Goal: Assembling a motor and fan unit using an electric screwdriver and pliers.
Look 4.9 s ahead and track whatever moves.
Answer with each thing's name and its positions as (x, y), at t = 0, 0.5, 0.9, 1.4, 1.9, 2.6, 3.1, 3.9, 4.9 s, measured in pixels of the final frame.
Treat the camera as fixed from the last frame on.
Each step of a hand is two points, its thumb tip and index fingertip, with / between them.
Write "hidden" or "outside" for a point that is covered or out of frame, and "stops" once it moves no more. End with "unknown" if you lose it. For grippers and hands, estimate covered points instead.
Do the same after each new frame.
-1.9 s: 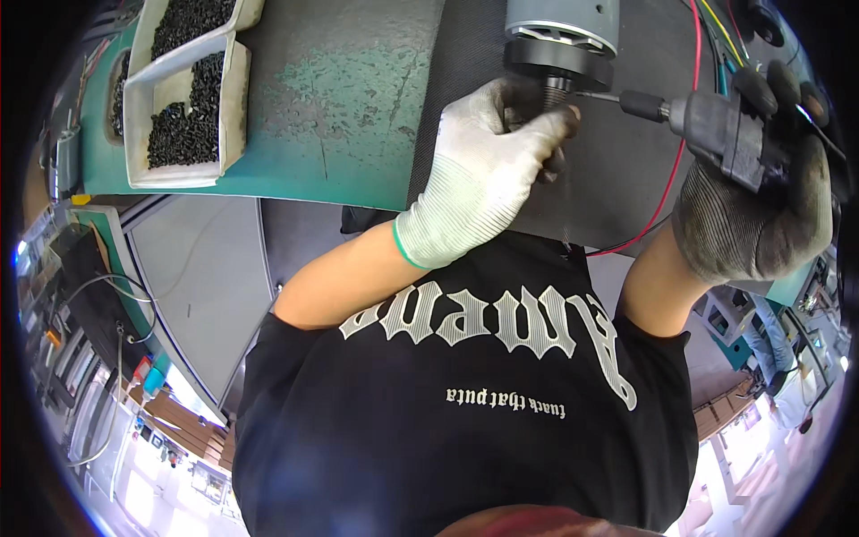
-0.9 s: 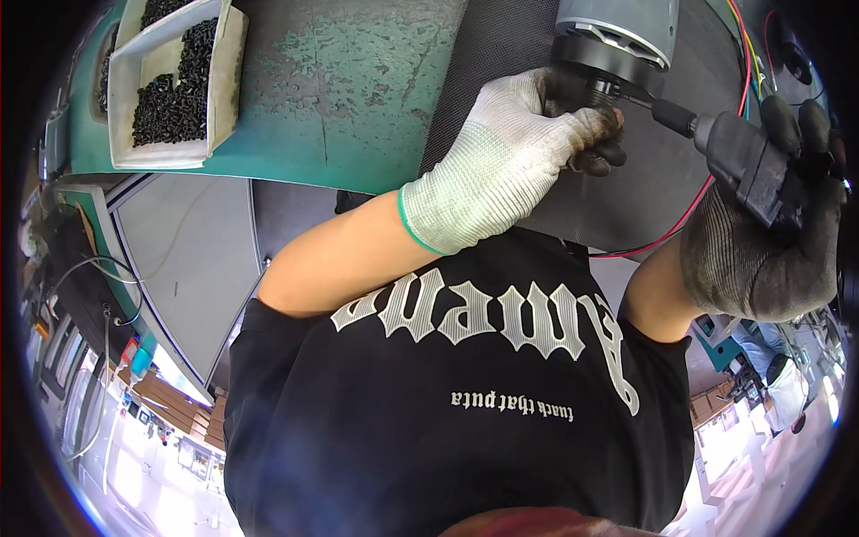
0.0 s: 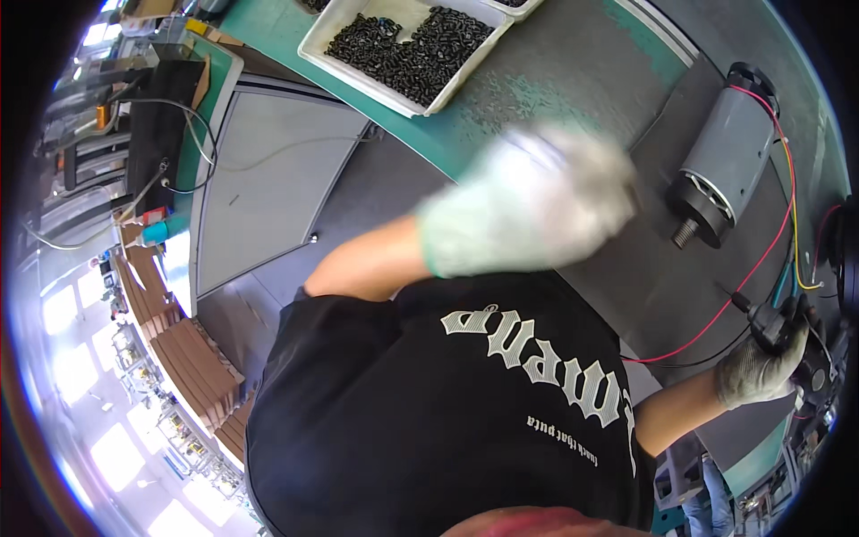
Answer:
electric screwdriver: (776, 326) (786, 325) (802, 354) (782, 360) (786, 309) (771, 294) (802, 366) hidden hidden
blue-handled pliers: (785, 275) (785, 275) (785, 275) (785, 275) (785, 275) (785, 275) (785, 275) (797, 283) (790, 296)
gray motor with black fan: (727, 150) (727, 150) (727, 150) (727, 150) (717, 178) (714, 177) (713, 152) (726, 150) (726, 150)
left hand: (605, 170)/(598, 155) (392, 9)/outside (690, 210)/(703, 228) (699, 253)/(699, 274) (680, 220)/(688, 235) (682, 233)/(679, 249) (671, 239)/(655, 225) outside outside

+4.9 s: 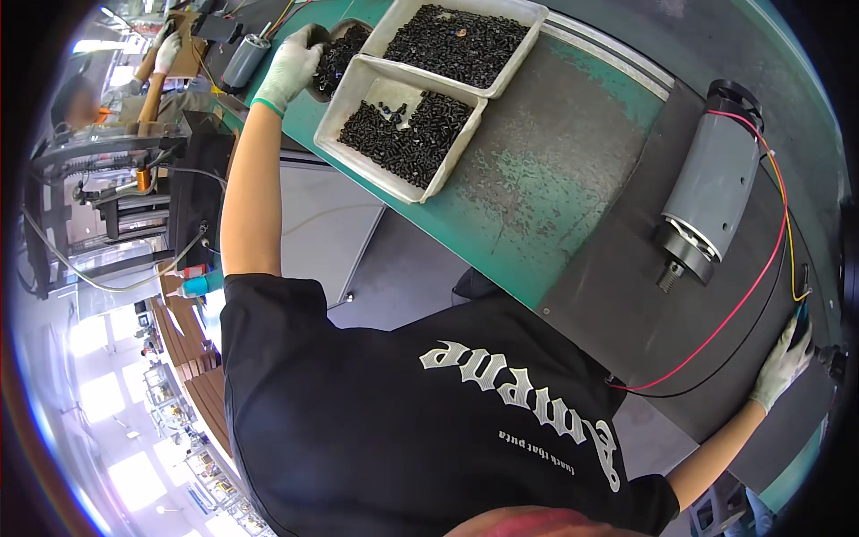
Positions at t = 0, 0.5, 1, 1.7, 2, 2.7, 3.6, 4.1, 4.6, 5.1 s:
blue-handled pliers: (801, 311) (832, 358) (804, 388) (798, 340) (800, 318) (833, 271) hidden (791, 302) stops
gray motor with black fan: (713, 181) (713, 181) (713, 181) (713, 181) (713, 181) (741, 235) (759, 328) (786, 305) (813, 116) hidden
small black retaining ring: hidden hidden (783, 268) (774, 256) (774, 249) hidden hidden hidden hidden hidden
left hand: (318, 44)/(318, 33) (463, 88)/(467, 65) (777, 260)/(782, 214) (747, 305)/(749, 300) (743, 305)/(749, 298) (811, 194)/(761, 83) (711, 411)/(784, 341) unknown
right hand: (794, 321)/(813, 318) (817, 357)/(821, 334) (782, 371)/(827, 328) (784, 354)/(825, 299) (791, 338)/(824, 279) (803, 285)/(805, 230) unknown

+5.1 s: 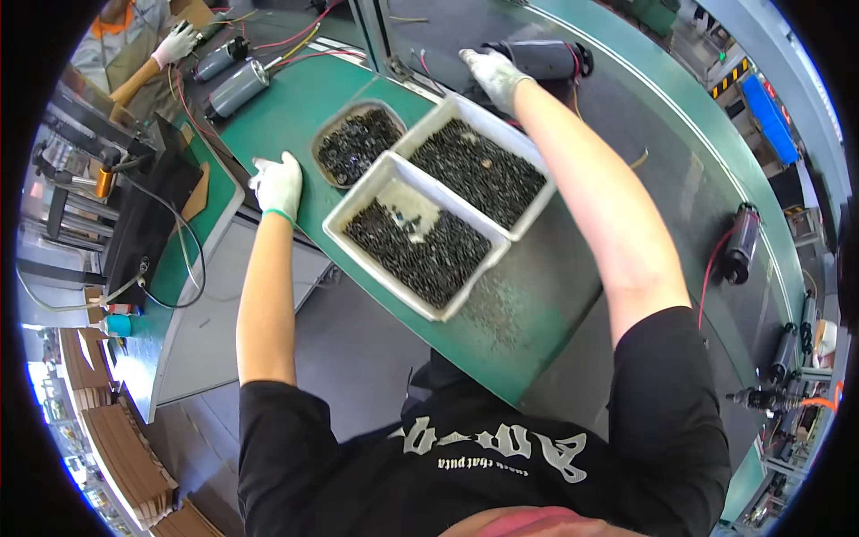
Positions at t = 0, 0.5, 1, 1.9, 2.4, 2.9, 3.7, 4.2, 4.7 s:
electric screwdriver: (768, 399) (768, 399) (768, 399) (768, 399) (764, 412) (720, 428) (691, 417) (675, 420) (680, 412)
gray motor with black fan: (544, 60) (561, 55) (654, 258) (642, 311) (642, 311) (642, 311) (642, 311) (642, 311) (631, 332)
small black screw: hidden hidden hidden hidden hidden (659, 379) (628, 412) (614, 419) (631, 387)
left hand: (285, 160)/(253, 166) (291, 153)/(257, 163) (274, 171)/(263, 160) (474, 144)/(477, 127) (497, 182)/(500, 169) (651, 373)/(663, 375) (630, 401)/(622, 400) (619, 412)/(608, 419) (603, 368)/(614, 383)
right hand: (457, 58)/(461, 64) (550, 72)/(556, 85) (644, 332)/(652, 350) (769, 417)/(782, 430) (757, 405)/(769, 382) (734, 435)/(753, 400) (727, 436)/(738, 405) (722, 439)/(729, 410) (726, 422)/(729, 394)

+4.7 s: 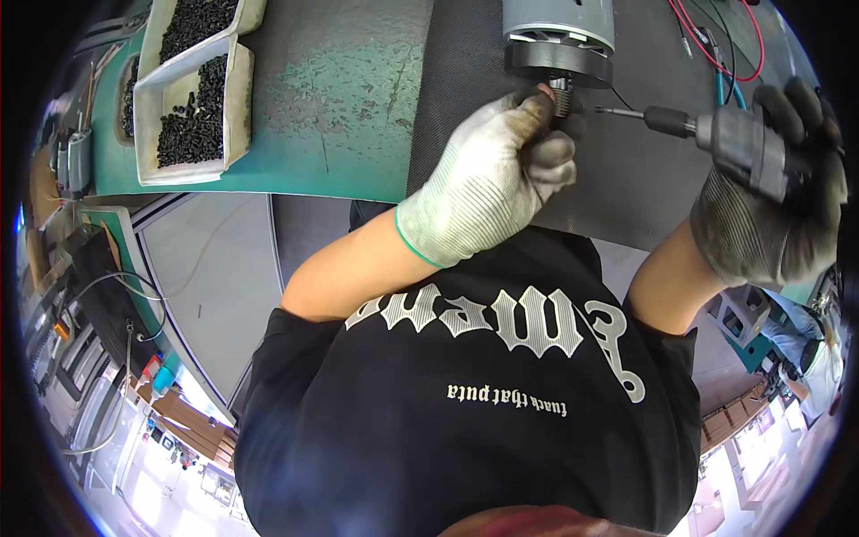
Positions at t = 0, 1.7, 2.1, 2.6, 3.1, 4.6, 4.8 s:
electric screwdriver: (749, 148) (760, 129) (753, 149) (744, 162) (795, 186) (668, 82) (726, 122)
gray motor with black fan: (558, 20) outside outside outside outside outside outside
left hand: (537, 92)/(573, 113) (566, 114)/(546, 104) (365, 73)/(344, 69) (203, 75)/(197, 66) (556, 121)/(563, 93) (555, 97)/(576, 132) (539, 104)/(532, 129)

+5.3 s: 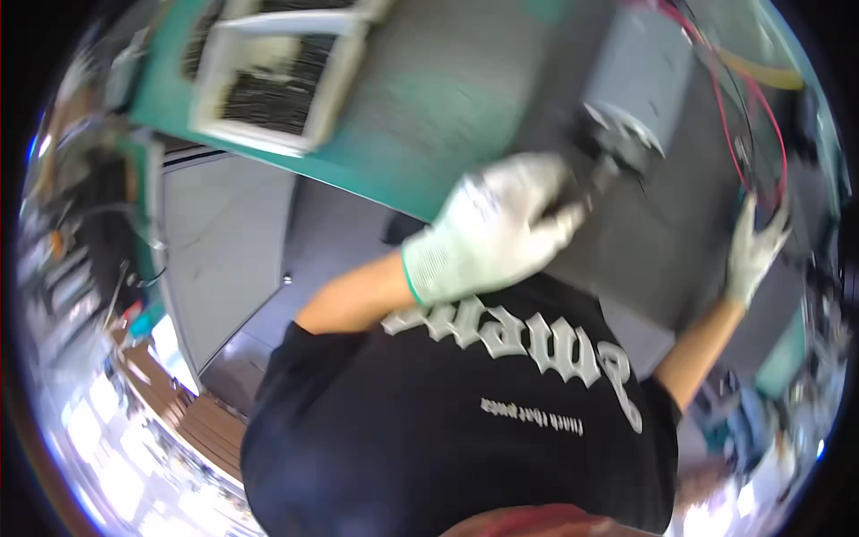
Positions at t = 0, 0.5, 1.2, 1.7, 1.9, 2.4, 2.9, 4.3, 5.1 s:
blue-handled pliers: (752, 195) (772, 226) (767, 222) (775, 232) (796, 262) (725, 208) (714, 191) (827, 318) (764, 203)
gray motor with black fan: (640, 78) (640, 78) (640, 78) (640, 78) (640, 78) (640, 78) (640, 78) (715, 206) (698, 231)
small black retaining ring: hidden hidden hidden hidden hidden (671, 145) (654, 132) (792, 242) (759, 271)
left hand: (579, 211)/(556, 188) (198, 42)/(197, 40) (199, 25)/(202, 23) (177, 36)/(186, 27) (320, 46)/(349, 23) (648, 142)/(656, 127) (640, 137)/(647, 114) unknown
right hand: (754, 196)/(786, 191) (763, 220)/(772, 215) (757, 216)/(769, 215) (765, 227)/(776, 227) (772, 258)/(790, 248) (703, 229)/(741, 179) (701, 216)/(734, 163) (805, 342)/(837, 254) (756, 209)/(779, 200)

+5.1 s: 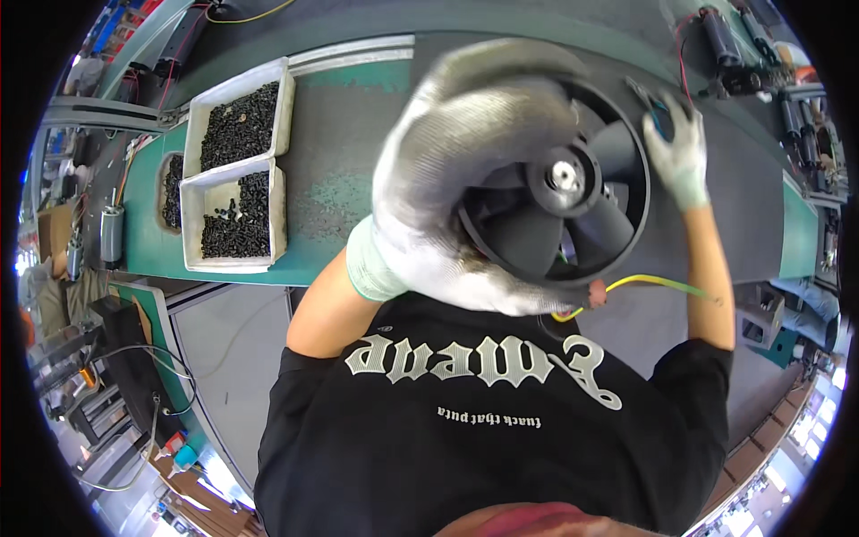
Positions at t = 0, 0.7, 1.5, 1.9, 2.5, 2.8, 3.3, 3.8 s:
gray motor with black fan: (557, 184) outside outside stops
gray motor with black fan: (179, 43) (179, 43) (196, 32) (218, 1) (478, 16) (495, 29) (490, 69) (488, 89)
left hand: (570, 292)/(584, 131) (201, 323)/(210, 314) (164, 252)/(151, 269) (161, 239)/(152, 258) (131, 229)/(122, 231) (538, 158)/(507, 98) (224, 127)/(211, 110) (223, 122)/(215, 106)
right hand: (655, 121)/(668, 95) outside (154, 83)/(161, 90) (211, 12)/outside (512, 76)/(538, 73) (527, 102)/(548, 108) (493, 181)/(489, 171) (774, 153)/(794, 163)

